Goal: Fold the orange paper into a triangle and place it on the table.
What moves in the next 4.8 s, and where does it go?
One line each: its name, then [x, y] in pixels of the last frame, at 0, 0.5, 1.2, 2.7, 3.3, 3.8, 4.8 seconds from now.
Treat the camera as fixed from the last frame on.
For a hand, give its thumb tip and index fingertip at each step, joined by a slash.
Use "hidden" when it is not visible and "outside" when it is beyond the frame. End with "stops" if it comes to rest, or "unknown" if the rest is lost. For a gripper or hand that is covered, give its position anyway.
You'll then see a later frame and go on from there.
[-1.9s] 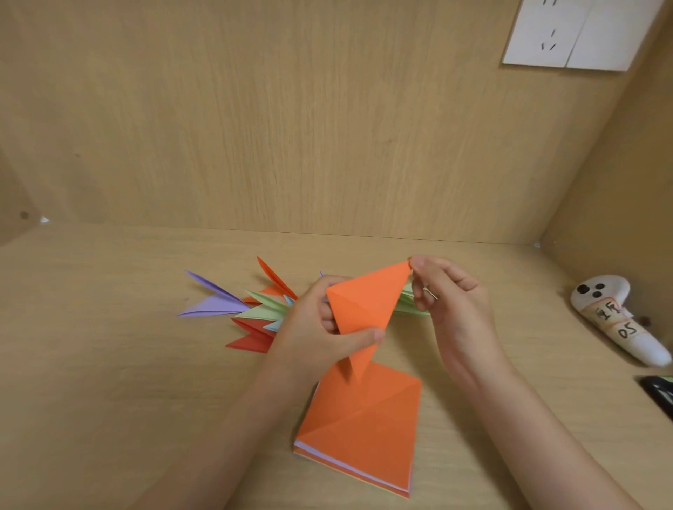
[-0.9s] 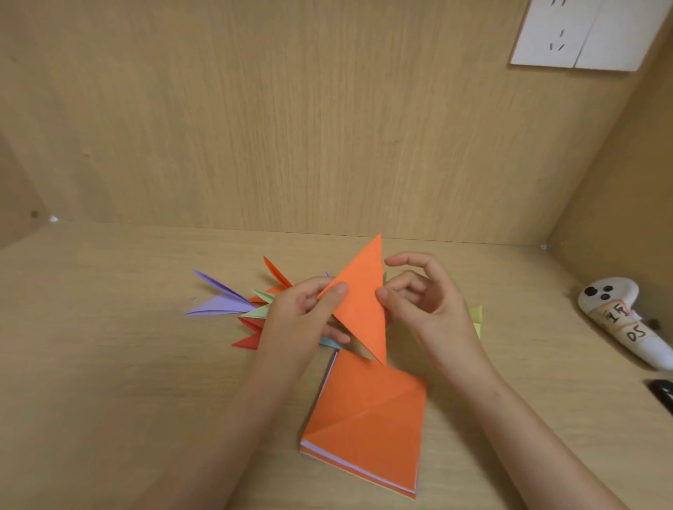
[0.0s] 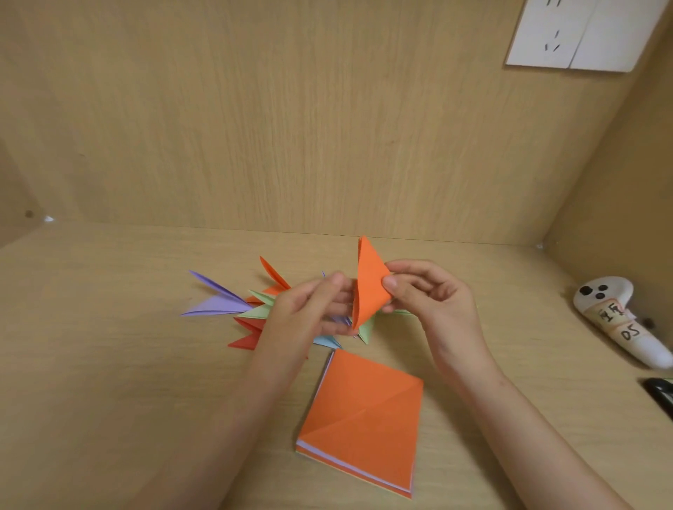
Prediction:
orange paper: [370, 284] [357, 305] [361, 307] [361, 309] [363, 309] [347, 327] [308, 316]
left hand: [342, 276]/[365, 284] [343, 281]/[342, 270] [345, 284]/[337, 261] [354, 293]/[355, 290] [350, 289]/[355, 288] [350, 288]/[352, 295] [302, 283]/[302, 290]
right hand: [386, 281]/[385, 270] [368, 298]/[362, 286] [371, 293]/[362, 294] [370, 288]/[366, 297] [369, 288]/[368, 295] [350, 304]/[351, 315] [334, 346]/[359, 347]

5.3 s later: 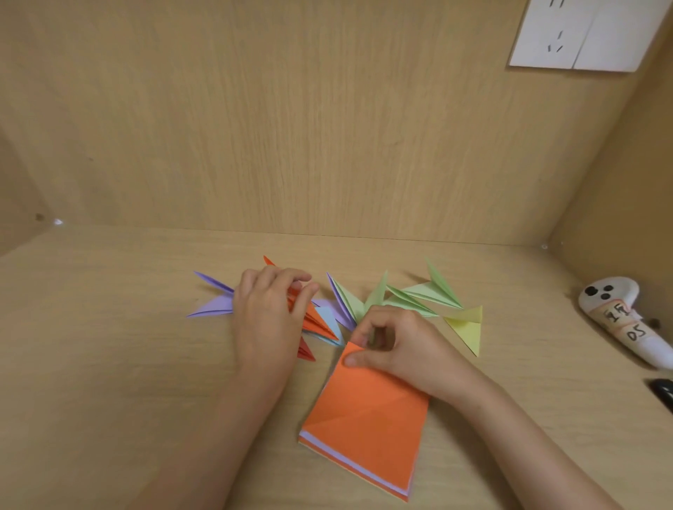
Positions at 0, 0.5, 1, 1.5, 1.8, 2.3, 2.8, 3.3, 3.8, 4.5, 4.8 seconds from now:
orange paper: [314, 320] [325, 326] [337, 333] [352, 341] stops
orange paper: [368, 414] [371, 341] [352, 307] [345, 291] [366, 296] [365, 305] [358, 315] [358, 302] [359, 282] [357, 288] [349, 298]
left hand: [315, 282]/[309, 278] [369, 299]/[368, 281] [339, 286]/[338, 274] [329, 277]/[336, 275] [347, 271]/[364, 284] [352, 291]/[360, 286] [358, 293]/[358, 286] [348, 282]/[346, 279] [339, 273]/[344, 279] [349, 286]/[347, 287] [362, 298]/[352, 282]
right hand: [340, 365]/[353, 351] [385, 284]/[390, 287] [396, 316]/[353, 283] [353, 327]/[344, 307] [373, 294]/[376, 294] [381, 292]/[390, 267] [367, 300]/[375, 277] [379, 292]/[381, 271] [365, 295]/[362, 309] [363, 297]/[359, 309] [358, 305]/[360, 322]

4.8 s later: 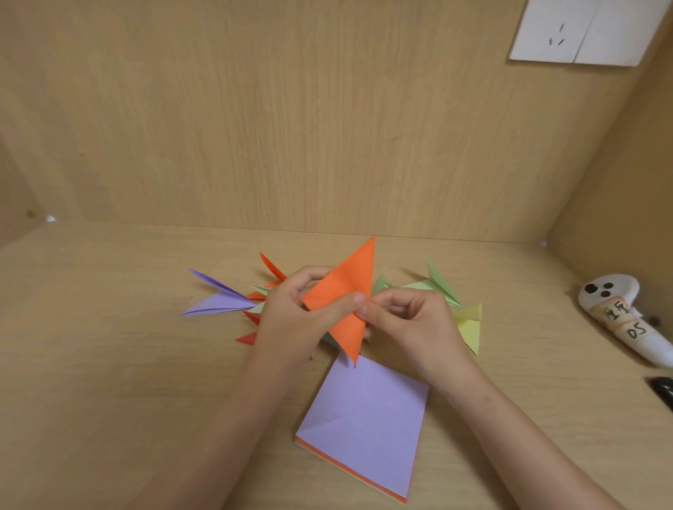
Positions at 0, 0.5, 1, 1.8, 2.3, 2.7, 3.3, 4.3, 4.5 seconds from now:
orange paper: [346, 295] [327, 293] [310, 281] [343, 309] [353, 295] [365, 305] [365, 301] [353, 293] [356, 281]
left hand: [360, 296]/[349, 280] [342, 282]/[323, 249] [321, 264]/[295, 240] [363, 297]/[348, 258] [366, 316]/[347, 270] [380, 337]/[362, 282] [373, 331]/[364, 292] [331, 279]/[345, 274] [334, 280]/[349, 274]
right hand: [356, 303]/[358, 320] [345, 320]/[342, 330] [344, 340]/[341, 350] [360, 309]/[361, 314] [371, 294]/[373, 296] [399, 272]/[394, 278] [445, 251]/[442, 254] [377, 300]/[360, 289] [362, 302]/[367, 285]

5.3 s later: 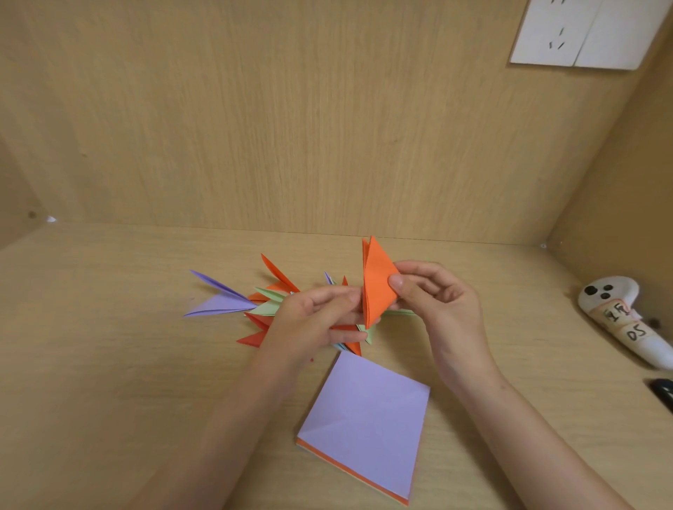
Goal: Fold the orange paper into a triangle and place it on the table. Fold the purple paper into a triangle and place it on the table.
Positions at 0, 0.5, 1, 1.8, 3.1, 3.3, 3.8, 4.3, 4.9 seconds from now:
orange paper: [377, 281] [358, 308] [362, 307] [371, 320] [357, 316] [352, 328] [305, 288] [312, 314] [294, 278]
purple paper: [366, 423] [366, 423] [366, 423] [366, 423] [366, 423] [366, 423] [366, 423] [365, 423] [359, 379]
left hand: [357, 292]/[372, 291] [343, 280]/[343, 269] [348, 284]/[347, 274] [360, 296]/[361, 282] [348, 293]/[354, 293] [356, 300]/[359, 300] [294, 266]/[298, 267] [304, 285]/[301, 282] [332, 269]/[342, 266]
right hand: [391, 280]/[392, 269] [370, 297]/[366, 287] [375, 291]/[370, 294] [372, 295]/[366, 297] [364, 307]/[357, 318] [356, 312]/[353, 325] [358, 322]/[354, 329] [339, 387]/[353, 351] [354, 323]/[373, 318]

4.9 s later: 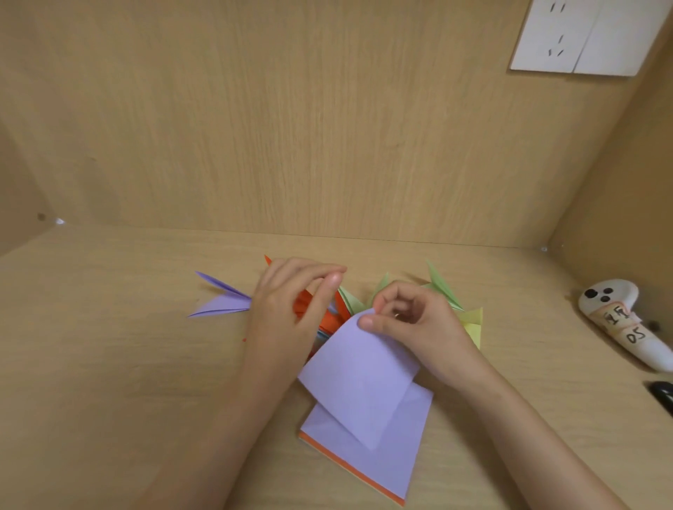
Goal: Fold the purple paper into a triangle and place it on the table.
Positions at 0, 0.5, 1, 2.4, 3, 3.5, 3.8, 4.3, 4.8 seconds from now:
purple paper: [361, 379] [369, 327] [344, 305] [366, 318] [366, 318] [366, 319] [366, 318] [365, 318] [358, 290]
left hand: [335, 271]/[345, 268] [355, 305]/[354, 280] [322, 278]/[334, 273] [356, 293]/[372, 307] [356, 288]/[359, 312] [358, 293]/[367, 310] [357, 289]/[357, 308] [358, 288]/[361, 307] [336, 271]/[343, 298]
right hand: [356, 324]/[375, 319] [393, 277]/[381, 266] [347, 346]/[332, 310] [372, 296]/[380, 297] [371, 296]/[378, 297] [372, 295]/[379, 296] [372, 295]/[378, 297] [371, 292]/[380, 280] [368, 294]/[366, 294]

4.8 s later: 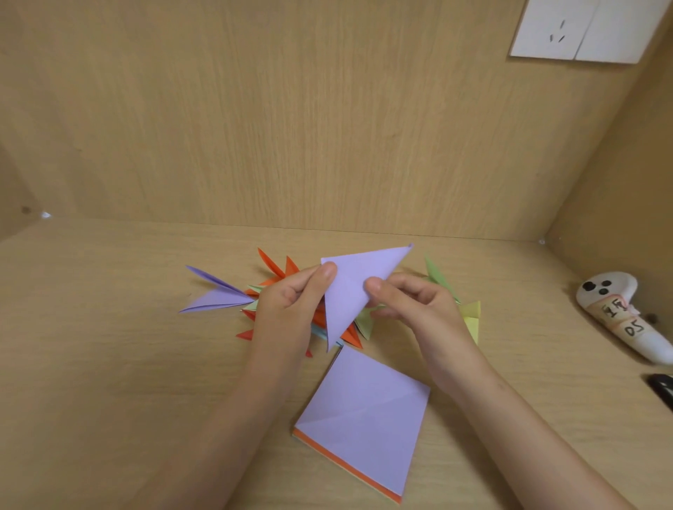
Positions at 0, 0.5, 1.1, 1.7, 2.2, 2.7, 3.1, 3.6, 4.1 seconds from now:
purple paper: [353, 284] [357, 286] [352, 292] [340, 301] [287, 271] [336, 299] [340, 303] [337, 311] [331, 327]
left hand: [330, 264]/[339, 292] [334, 264]/[346, 291] [355, 287]/[350, 281] [361, 294]/[345, 263] [300, 247]/[280, 228] [354, 283]/[336, 249] [361, 290]/[339, 251] [351, 278]/[319, 239] [288, 247]/[268, 226]
right hand: [364, 287]/[362, 288] [364, 289]/[366, 301] [362, 295]/[367, 311] [350, 312]/[351, 318] [343, 341]/[343, 350] [356, 304]/[355, 305] [356, 300]/[356, 306] [350, 303]/[357, 313] [343, 317]/[352, 328]

